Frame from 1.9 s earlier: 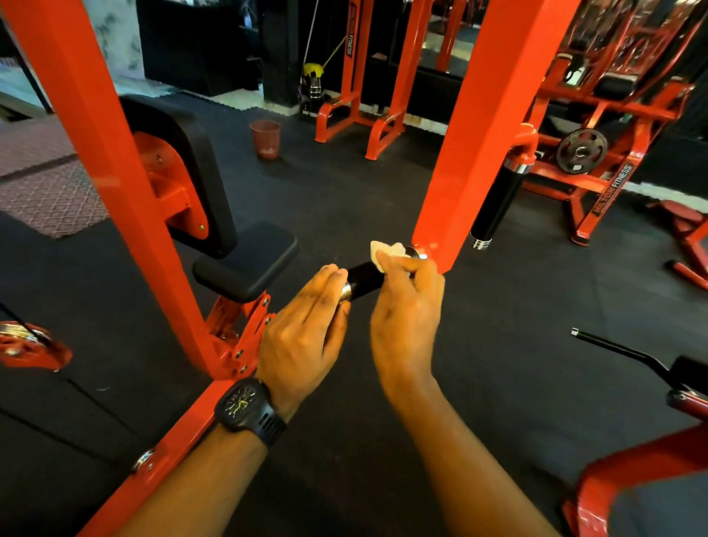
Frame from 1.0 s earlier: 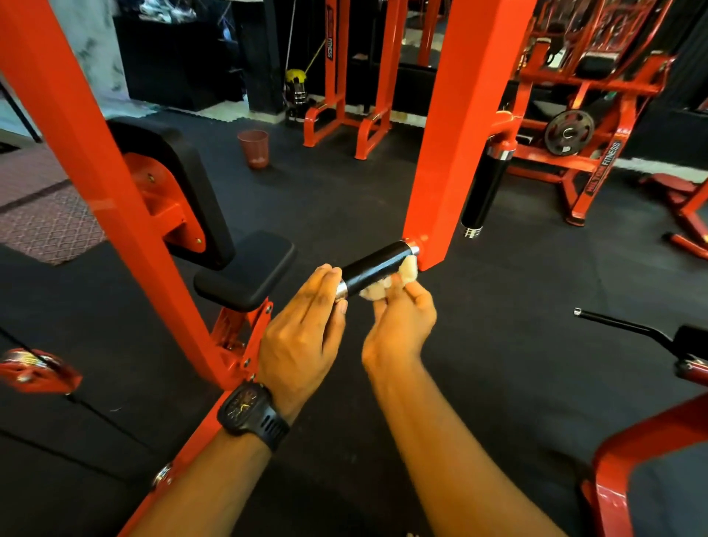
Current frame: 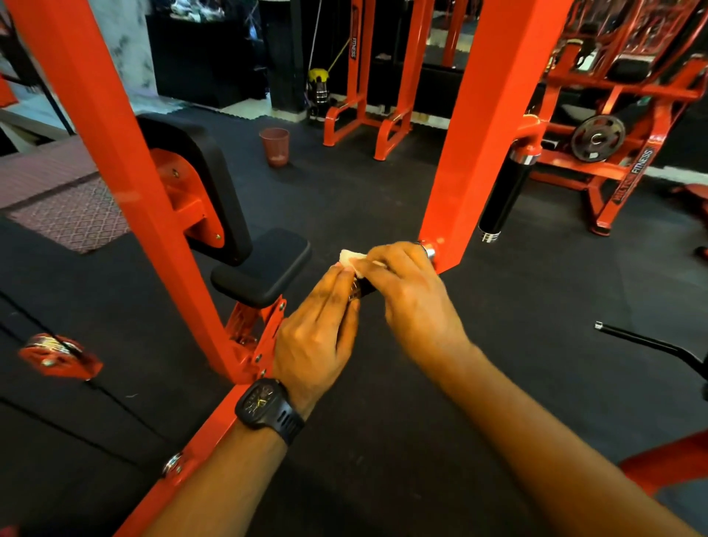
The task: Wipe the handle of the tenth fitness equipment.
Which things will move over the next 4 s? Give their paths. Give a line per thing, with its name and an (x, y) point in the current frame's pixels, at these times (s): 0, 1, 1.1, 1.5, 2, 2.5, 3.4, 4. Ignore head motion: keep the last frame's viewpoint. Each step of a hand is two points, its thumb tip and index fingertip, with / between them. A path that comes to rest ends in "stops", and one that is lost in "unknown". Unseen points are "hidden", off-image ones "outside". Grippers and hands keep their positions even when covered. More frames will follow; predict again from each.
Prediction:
small white wipe: (353, 260) (380, 259) (383, 258) (406, 244) (431, 267) (408, 260) (413, 245) (355, 262)
right hand: (377, 277)/(360, 262) (405, 258)/(376, 255) (413, 262)/(382, 260) (415, 270)/(397, 253) (420, 278)/(423, 277) (408, 271)/(407, 253) (405, 259)/(407, 255) (369, 271)/(364, 262)

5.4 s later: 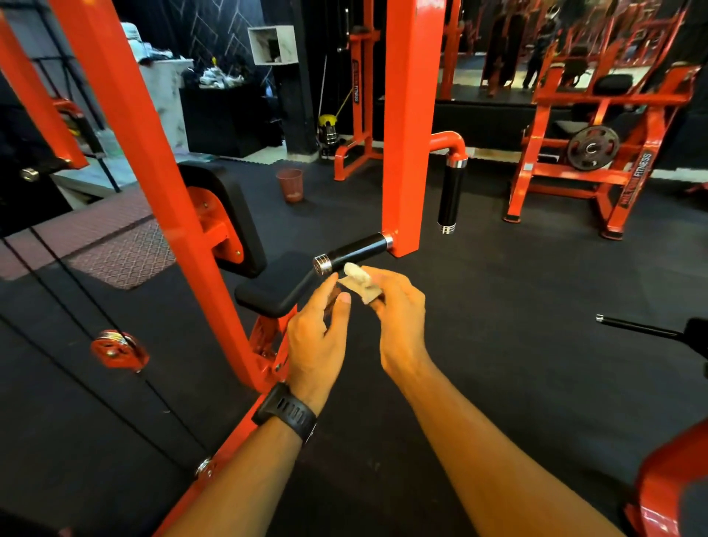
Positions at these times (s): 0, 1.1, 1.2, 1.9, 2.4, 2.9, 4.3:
small white wipe: (360, 283) (520, 203) (528, 191) (507, 144) (434, 131) (353, 126) (143, 115)
left hand: (343, 294)/(337, 271) (506, 195)/(514, 187) (514, 189)/(519, 177) (501, 140)/(501, 138) (426, 129)/(429, 126) (351, 125)/(348, 123) (154, 114)/(141, 109)
right hand: (373, 281)/(364, 271) (531, 201)/(525, 187) (526, 196)/(527, 180) (512, 138)/(507, 137) (436, 130)/(432, 126) (354, 126)/(351, 122) (148, 117)/(142, 112)

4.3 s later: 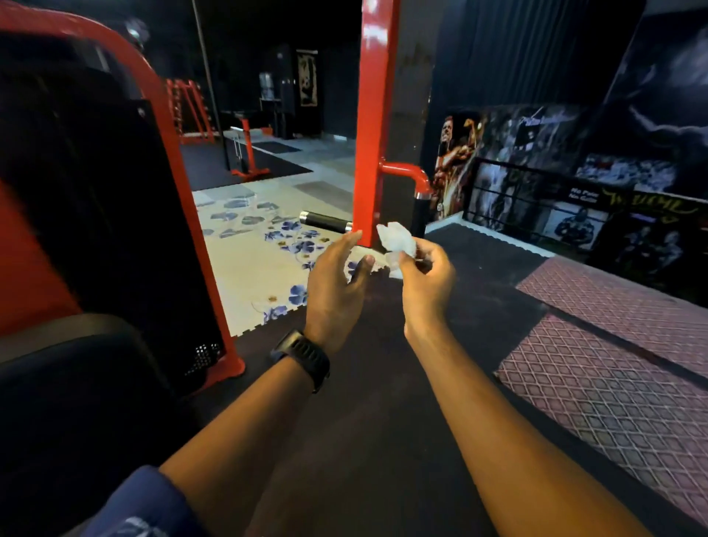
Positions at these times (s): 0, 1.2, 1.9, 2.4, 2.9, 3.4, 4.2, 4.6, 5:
small white wipe: (396, 244) (419, 207) (419, 212) (420, 215) (415, 205) (426, 212) (421, 226) (412, 218) (405, 210)
left hand: (370, 254)/(362, 230) (413, 207)/(415, 168) (399, 217)/(411, 166) (403, 213)/(412, 165) (393, 216)/(414, 165) (392, 215)/(413, 165) (392, 215)/(415, 165) (395, 212)/(414, 165) (395, 210)/(414, 166)
right hand: (401, 252)/(409, 239) (416, 217)/(423, 213) (421, 219)/(426, 209) (418, 219)/(422, 213) (408, 210)/(413, 208) (421, 217)/(427, 211) (420, 224)/(422, 219) (404, 229)/(407, 219) (402, 215)/(400, 212)

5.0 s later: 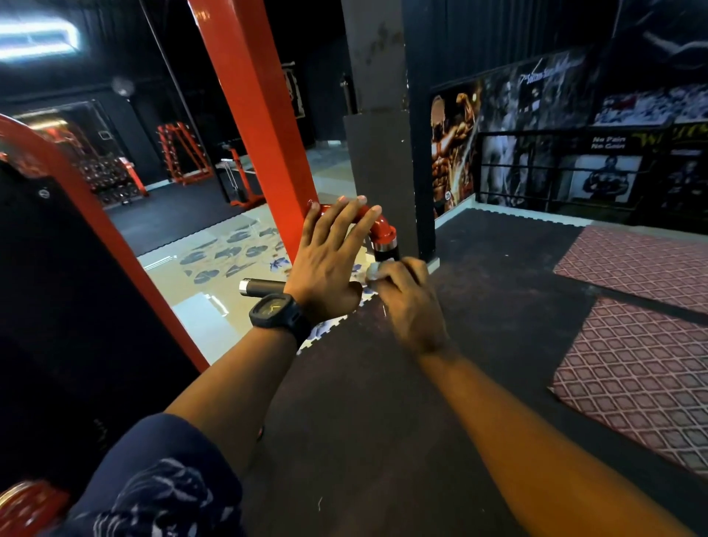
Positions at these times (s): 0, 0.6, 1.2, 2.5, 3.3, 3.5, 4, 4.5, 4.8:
small white wipe: (375, 271) (402, 290) (406, 285) (408, 283) (385, 270) (376, 257) (379, 275) (393, 291) (403, 280)
left hand: (358, 277)/(372, 206) (348, 281)/(373, 206) (347, 281)/(371, 205) (331, 267)/(369, 209) (343, 265)/(374, 205) (345, 266)/(375, 205) (350, 264)/(377, 203) (347, 266)/(379, 203) (343, 265)/(376, 204)
right hand: (372, 282)/(370, 273) (400, 293)/(402, 282) (400, 284)/(404, 281) (407, 282)/(424, 272) (380, 278)/(388, 272) (379, 268)/(382, 267) (385, 284)/(394, 276) (402, 295)/(404, 287) (408, 283)/(410, 270)

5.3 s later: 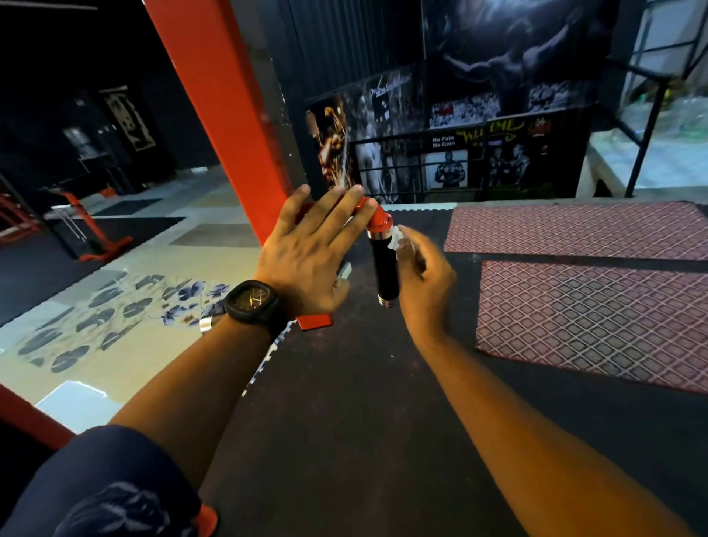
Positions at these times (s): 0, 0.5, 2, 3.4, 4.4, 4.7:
small white wipe: (396, 238) (399, 240) (374, 294) (398, 250) (318, 336) (244, 351)
left hand: (340, 271)/(362, 197) (339, 274)/(362, 198) (342, 286)/(362, 206) (342, 285)/(363, 205) (277, 358)/(283, 292) (215, 388)/(193, 333)
right hand: (402, 243)/(402, 230) (398, 245)/(390, 225) (375, 303)/(382, 296) (393, 255)/(385, 265) (311, 340)/(309, 328) (243, 370)/(234, 342)

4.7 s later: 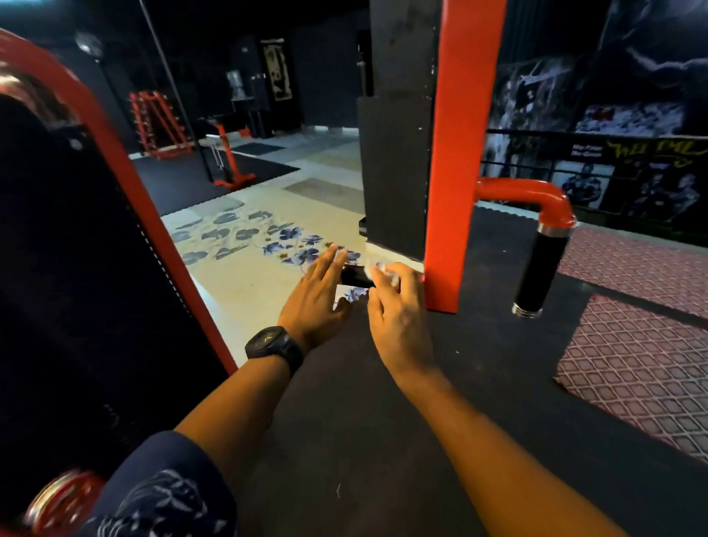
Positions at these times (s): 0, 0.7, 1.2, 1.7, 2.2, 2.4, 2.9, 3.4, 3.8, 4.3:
small white wipe: (382, 275) (358, 264) (381, 239) (366, 259) (368, 272) (373, 279) (382, 266) (378, 260) (365, 254) (385, 267)
left hand: (345, 298)/(342, 249) (344, 278)/(346, 251) stops
right hand: (376, 290)/(377, 265) (364, 273)/(364, 260) (364, 262)/(363, 254) (378, 266)/(371, 259) (367, 287)/(365, 278) (373, 298)/(370, 275) (383, 284)/(383, 266) (386, 268)/(381, 257) (367, 252)/(363, 255) (389, 261)/(392, 267)

